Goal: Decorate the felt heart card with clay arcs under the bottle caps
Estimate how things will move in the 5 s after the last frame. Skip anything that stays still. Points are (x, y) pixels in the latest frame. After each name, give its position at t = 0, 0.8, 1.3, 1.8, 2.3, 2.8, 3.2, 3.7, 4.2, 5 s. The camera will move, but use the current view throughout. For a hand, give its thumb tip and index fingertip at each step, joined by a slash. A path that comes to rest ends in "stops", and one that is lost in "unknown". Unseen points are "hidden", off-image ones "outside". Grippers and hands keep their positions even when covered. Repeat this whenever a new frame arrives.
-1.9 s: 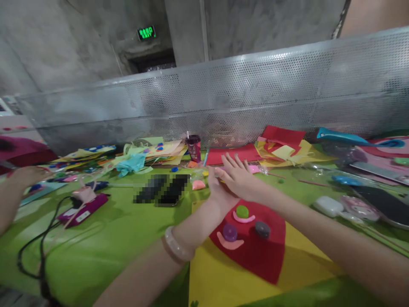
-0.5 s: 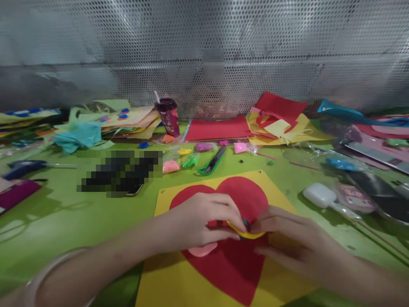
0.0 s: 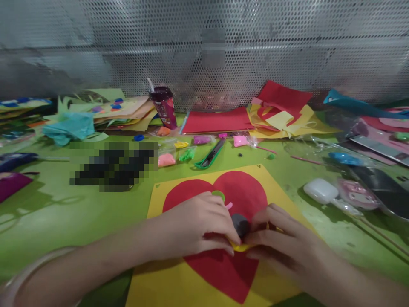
yellow clay strip: (241, 247) (240, 244) (241, 240) (238, 241) (238, 242) (236, 240) (238, 242) (243, 242) stops
left hand: (236, 251)/(236, 247) (223, 226)/(228, 237) (240, 285)/(242, 251) (242, 281)/(247, 243) (251, 280)/(250, 240) (255, 269)/(257, 233) (265, 273)/(261, 233) (233, 287)/(222, 228) (237, 274)/(228, 221) (237, 282)/(232, 222)
right hand: (252, 246)/(242, 249) (247, 246)/(245, 249) (251, 235)/(251, 243) (257, 228)/(253, 239) (258, 229)/(249, 238) (263, 213)/(256, 222) (263, 210)/(257, 218) (263, 212)/(253, 215) stops

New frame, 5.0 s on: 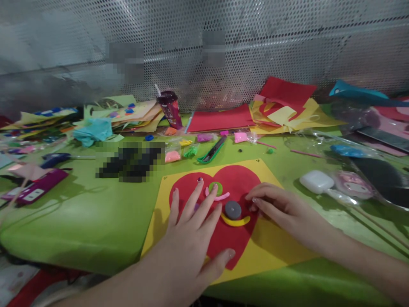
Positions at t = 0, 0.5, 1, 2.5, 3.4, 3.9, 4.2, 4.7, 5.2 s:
left hand: (229, 253)/(227, 207) (226, 252)/(226, 211) (227, 259)/(229, 212) (179, 201)/(228, 213) (205, 214)/(232, 226) (214, 218)/(242, 222) (215, 221)/(244, 219) (194, 211)/(231, 207) (228, 250)/(230, 217)
right hand: (253, 198)/(246, 202) (255, 198)/(246, 203) (254, 199)/(245, 203) (254, 200)/(247, 206) (255, 201)/(247, 207) (255, 201)/(250, 208) (254, 201)/(249, 208) (267, 197)/(256, 195) (263, 202)/(257, 208)

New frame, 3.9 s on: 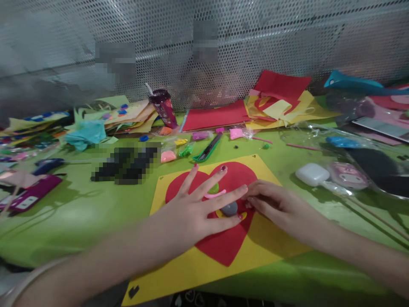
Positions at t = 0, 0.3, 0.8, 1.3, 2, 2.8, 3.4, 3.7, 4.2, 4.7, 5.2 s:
yellow clay strip: (233, 217) (231, 218) (233, 220) (233, 220) (233, 220) (232, 215) (231, 220) (224, 217) stops
green utility knife: (207, 148) (207, 148) (207, 148) (207, 148) (207, 148) (207, 148) (207, 148) (207, 148) (204, 152) (258, 137) (262, 174)
left hand: (210, 216)/(238, 218) (211, 219)/(240, 215) (189, 210)/(227, 204) (225, 246)/(227, 214) (221, 245)/(224, 212) (243, 239)/(242, 221) (245, 248)/(240, 212) (227, 242)/(224, 202) (211, 238)/(208, 200) (198, 233)/(200, 198) (207, 225)/(205, 195)
right hand: (250, 197)/(246, 204) (249, 197)/(245, 204) (262, 193)/(251, 191) (257, 197)/(252, 204) (262, 207)/(257, 217) (263, 209)/(262, 221) (263, 209)/(258, 221) (261, 208)/(246, 207) (217, 142)/(201, 144) (233, 153)/(227, 136) (237, 185)/(230, 153)

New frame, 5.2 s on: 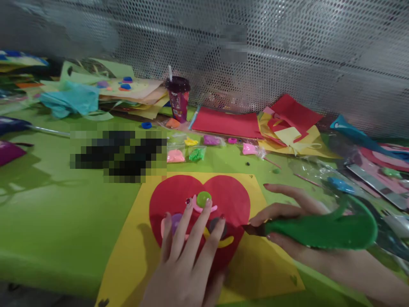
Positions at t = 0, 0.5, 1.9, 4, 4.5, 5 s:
green utility knife: (313, 230) (317, 243) (305, 240) (315, 237) (312, 235) (314, 245)
left hand: (220, 256)/(223, 221) (227, 264)/(224, 230) (227, 267)/(229, 260) unknown
right hand: (269, 225)/(268, 187) (281, 252)/(268, 234) (296, 270)/(258, 250) (282, 253)/(255, 238) (270, 249)/(254, 237) (270, 254)/(251, 240)

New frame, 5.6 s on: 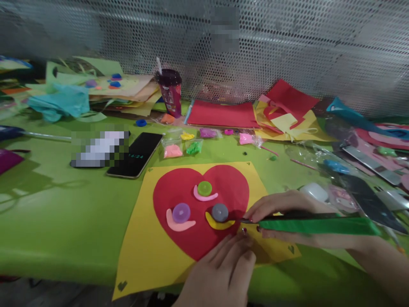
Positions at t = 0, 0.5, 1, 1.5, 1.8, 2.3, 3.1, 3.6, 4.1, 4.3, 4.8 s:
yellow clay strip: (219, 225) (219, 225) (219, 225) (219, 225) (219, 225) (219, 225) (219, 225) (226, 224) (211, 215) (210, 215) (212, 223)
green utility knife: (311, 225) (310, 225) (311, 229) (306, 222) (304, 183) (264, 174) (256, 172) stops
left hand: (239, 260)/(253, 253) (239, 263)/(254, 252) (241, 263)/(254, 250) (240, 264)/(256, 251) (224, 263)/(243, 255) (228, 234)/(232, 219) (197, 241)/(206, 229) (214, 237)/(214, 213) (188, 233)/(197, 215) (173, 236)/(184, 226) (185, 237)/(193, 226)
right hand: (267, 237)/(252, 225) (267, 236)/(251, 225) (268, 236)/(250, 225) (266, 233)/(249, 224) (261, 194)/(252, 183) (252, 173)/(242, 166) (265, 180)/(245, 169) (242, 244)/(230, 238) (223, 250)/(220, 229) (220, 251)/(208, 217) (227, 245)/(212, 216)

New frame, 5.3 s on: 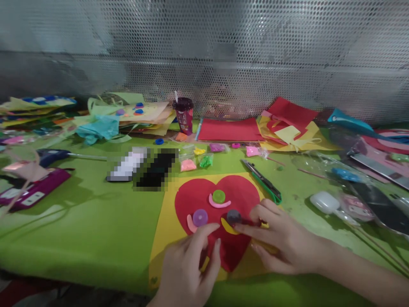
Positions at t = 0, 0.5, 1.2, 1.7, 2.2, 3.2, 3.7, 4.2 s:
bag of purple clay: (218, 148) (218, 148) (218, 148) (218, 148) (218, 145) (230, 149) (235, 149) (229, 152)
left hand: (213, 242)/(220, 229) (218, 243)/(226, 220) (220, 240)/(226, 221) (197, 189)/(207, 173) (183, 139)/(182, 130) (194, 150)/(193, 145) (191, 151)/(190, 146) (193, 154)/(192, 149)
right hand: (252, 241)/(232, 228) (260, 241)/(237, 229) (265, 237)/(242, 227) (243, 186)/(232, 176) (224, 149)/(225, 144) (231, 155)/(233, 149) (235, 158)/(236, 152) (231, 159)/(231, 153)

